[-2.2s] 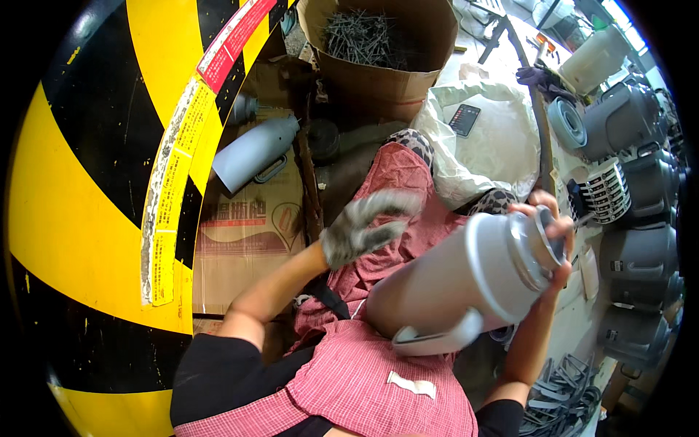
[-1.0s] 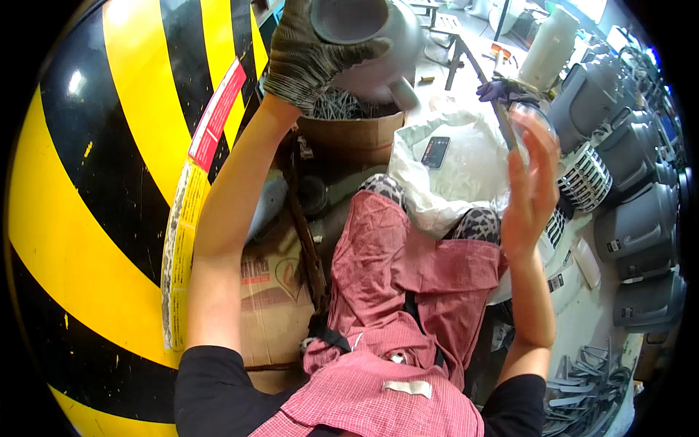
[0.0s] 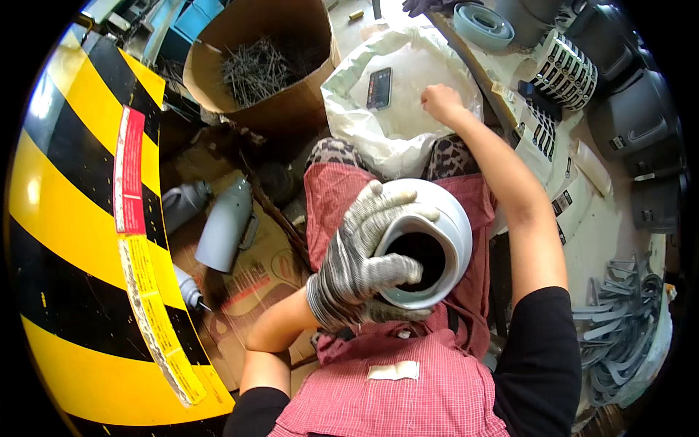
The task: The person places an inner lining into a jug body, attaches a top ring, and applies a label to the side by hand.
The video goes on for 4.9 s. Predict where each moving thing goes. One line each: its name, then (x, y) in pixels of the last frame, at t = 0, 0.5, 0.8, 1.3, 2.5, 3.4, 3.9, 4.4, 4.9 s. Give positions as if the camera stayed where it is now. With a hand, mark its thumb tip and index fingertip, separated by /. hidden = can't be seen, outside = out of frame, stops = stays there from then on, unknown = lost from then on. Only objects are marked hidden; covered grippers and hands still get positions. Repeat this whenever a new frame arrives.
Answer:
grey plastic jug body: (421, 240) (428, 250) (422, 264) (426, 245) (378, 246) (408, 238) (409, 235) (408, 231) (397, 244)
translucent white sealing ring: hidden (447, 299) (427, 280) (430, 260) hidden hidden hidden hidden hidden
rectangular barcode label: hidden hidden hidden hidden hidden (555, 225) (423, 305) (420, 299) (439, 316)
left hand: (424, 297)/(431, 239) (392, 264)/(421, 262) (410, 294)/(411, 255) (445, 288)/(418, 224) (301, 142)/(305, 111) (389, 264)/(375, 222) (410, 316)/(405, 284) (401, 297)/(420, 291) (362, 272)/(362, 234)
right hand: (428, 102)/(426, 100) (456, 273)/(459, 241) (453, 268)/(437, 242) (446, 275)/(440, 247) (566, 193)/(573, 186) (557, 232)/(559, 228) (436, 299)/(445, 280) (433, 292)/(444, 278) (441, 295)/(430, 262)

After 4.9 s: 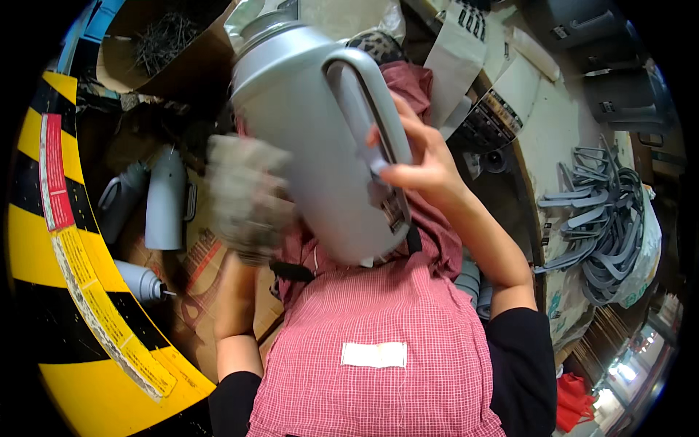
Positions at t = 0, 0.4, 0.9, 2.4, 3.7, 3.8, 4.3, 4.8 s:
grey plastic jug body: (322, 142) (322, 145) (336, 142) (332, 130) stops
narrow black brand sticker: hidden hidden (466, 27) (434, 63) (324, 87) (321, 85) stops
left hand: (274, 167)/(261, 116) (248, 34)/(250, 29) (326, 18)/(317, 18) (275, 138)/(274, 129) (277, 99)/(295, 88) (312, 96)/(304, 96) (302, 82)/(291, 88) (287, 66)/(269, 61)
right hand: (387, 183)/(362, 147) (469, 7)/outside (459, 20)/(459, 12) (437, 65)/(440, 59) (348, 73)/(348, 67) (345, 73)/(344, 69) (334, 74)/(341, 69) (337, 60)/(355, 32)

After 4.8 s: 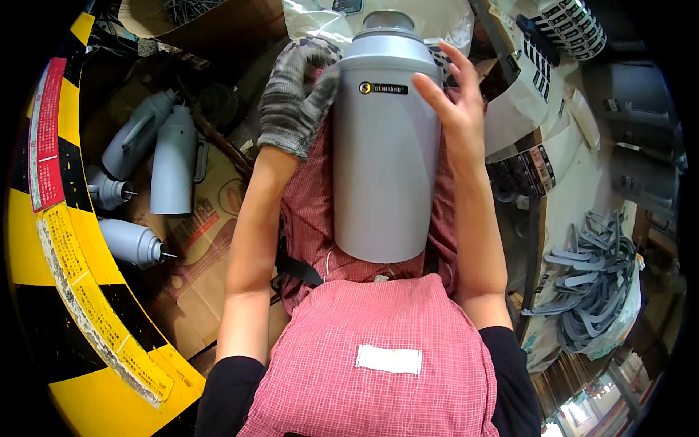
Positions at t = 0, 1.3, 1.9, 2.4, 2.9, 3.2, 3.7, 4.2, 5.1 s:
grey plastic jug body: (386, 147) (330, 158) (381, 112) (291, 124) (360, 183) (368, 198) (369, 195) (321, 182) (500, 245)
narrow black brand sticker: (383, 88) hidden (255, 132) (212, 218) (259, 258) (266, 284) hidden hidden hidden
round grey threaded base cap: hidden (488, 330) (509, 354) (435, 258) (541, 235) (522, 225) (499, 210) (412, 203) (446, 217)
grey U-shaped carry handle: hidden hidden hidden hidden hidden hidden hidden (607, 247) (669, 196)
left hand: (356, 62)/(331, 46) (177, 101)/(186, 20) (260, 67)/(269, 52) (180, 180)/(184, 158) (210, 210)/(217, 183) (205, 214)/(212, 184) (147, 229)/(143, 178) (153, 198)/(155, 132) (500, 317)/(572, 285)
right hand: (415, 75)/(437, 47) (500, 324)/(508, 323) (518, 356)/(510, 364) (427, 299)/(441, 268) (508, 311)/(550, 284) (501, 272)/(533, 252) (557, 174)/(521, 113) (620, 242)/(607, 244) (531, 345)/(565, 353)

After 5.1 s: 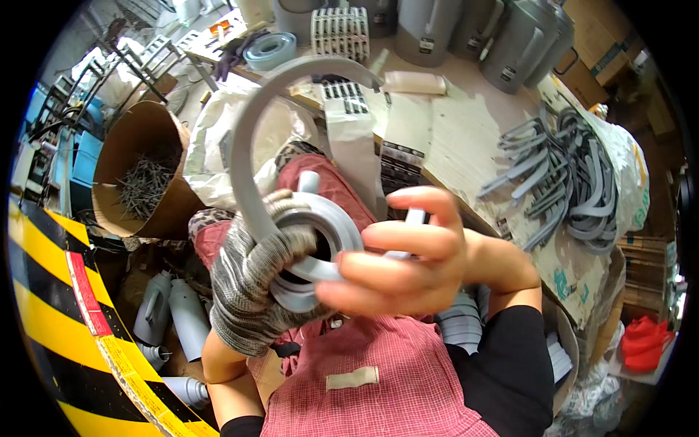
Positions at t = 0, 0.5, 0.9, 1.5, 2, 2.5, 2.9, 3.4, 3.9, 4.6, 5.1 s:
grey plastic jug body: (308, 243) (213, 296) (226, 288) (233, 289) (278, 313) (305, 311) (230, 312) (451, 71) (513, 53) (497, 57) (497, 57)
grey plastic jug body: (189, 319) (189, 319) (189, 319) (189, 319) (189, 319) (189, 319) (189, 319) (189, 319) (189, 319) (192, 328) (278, 259)
rectangular barcode label: hidden hidden hidden hidden hidden hidden hidden hidden (511, 94) (495, 98) (477, 102)
round grey threaded base cap: (301, 252) (273, 244) hidden hidden hidden hidden hidden (374, 149) hidden hidden hidden
grey U-shaped carry handle: (273, 109) (261, 81) (202, 160) (214, 169) (205, 251) (210, 256) (163, 185) (374, 54) (427, 52) (506, 60) (506, 60)
left hand: (333, 285)/(315, 223) (267, 342)/(165, 315) (265, 323)/(175, 311) (278, 323)/(203, 317) (230, 315)/(231, 276) (236, 294)/(236, 265) (204, 327)/(211, 305) (213, 291)/(203, 281) (217, 336)/(219, 331) (208, 370)/(208, 359) (224, 297)/(207, 267)
right hand: (357, 287)/(335, 267) (331, 87)/(337, 31) (272, 163)/(280, 121) (284, 168)/(293, 122) (300, 219)/(288, 188) (330, 206)/(309, 190) (271, 185)/(245, 171) (524, 107)/(514, 89) (522, 82)/(536, 86) (282, 197)/(264, 194) (220, 242)/(217, 202)

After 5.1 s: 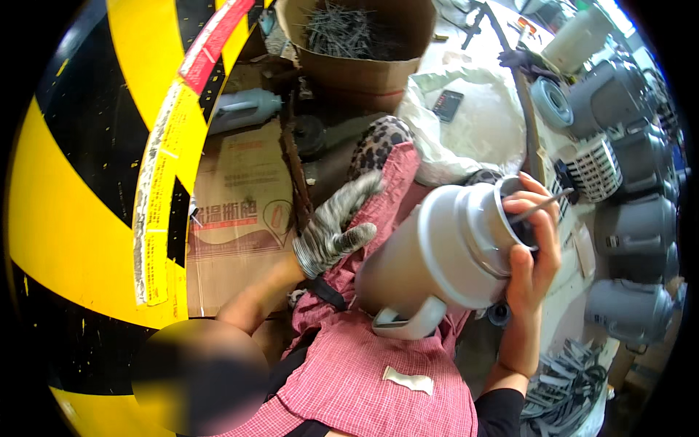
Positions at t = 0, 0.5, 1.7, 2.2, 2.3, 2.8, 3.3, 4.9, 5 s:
grey plastic jug body: (442, 253) (442, 275) (457, 213) (463, 214) (453, 232) (451, 242) (463, 235) (419, 215) (431, 220)
translucent white sealing ring: hidden hidden hidden (510, 143) (494, 194) (458, 236) hidden hidden hidden
left hand: (381, 227)/(374, 172) (467, 305)/(530, 206) (449, 255)/(430, 229) (479, 183)/(482, 130) (473, 183)/(505, 135) (457, 244)/(456, 195) (456, 269)/(462, 202) (451, 123)/(452, 112) (444, 174)/(445, 141)
right hand: (510, 245)/(517, 201) (467, 298)/(494, 271) (486, 141)/(492, 142) (557, 151)/(539, 123) (528, 194)/(514, 146) (477, 223)/(467, 187) (481, 259)/(485, 247) (543, 295)/(546, 292) (539, 311)/(542, 310)

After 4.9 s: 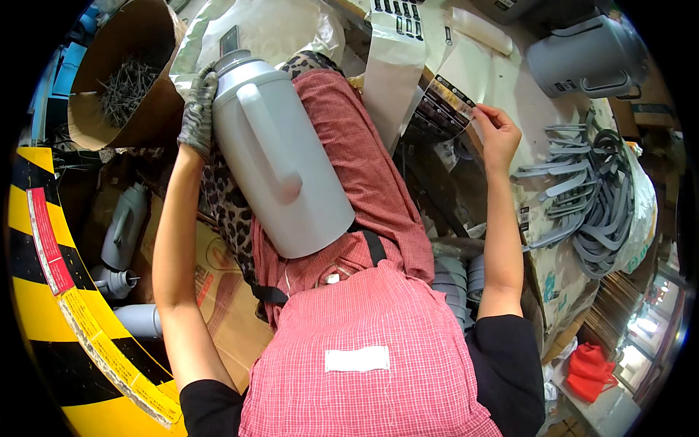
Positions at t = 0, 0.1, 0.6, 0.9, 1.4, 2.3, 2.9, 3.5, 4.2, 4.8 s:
grey plastic jug body: (282, 158) (280, 158) (281, 158) (287, 158) (277, 153) (282, 162) (254, 161) (271, 159) (279, 157) (264, 156)
rectangular barcode label: (470, 113) (473, 128) (325, 216) (319, 214) (315, 214) hidden hidden hidden hidden hidden
narrow black brand sticker: hidden hidden hidden hidden hidden (408, 17) (251, 116) (252, 112) (255, 109) (208, 103)
left hand: (209, 75)/(212, 62) (230, 125)/(212, 98) (323, 233)/(275, 198) (305, 224)/(315, 205) (197, 119)/(194, 95) (211, 67)/(210, 54) (219, 130)/(236, 121) (239, 112)/(234, 122) (219, 120)/(210, 124) (210, 46)/(215, 37)
right hand: (477, 109)/(478, 104) (483, 131)/(484, 127) (331, 193)/(329, 176) (321, 190)/(328, 168) (417, 23)/(412, 11) (403, 23)/(405, 21) (262, 104)/(266, 98) (256, 103)/(264, 96) (314, 80)/(321, 66) (486, 244)/(486, 241)

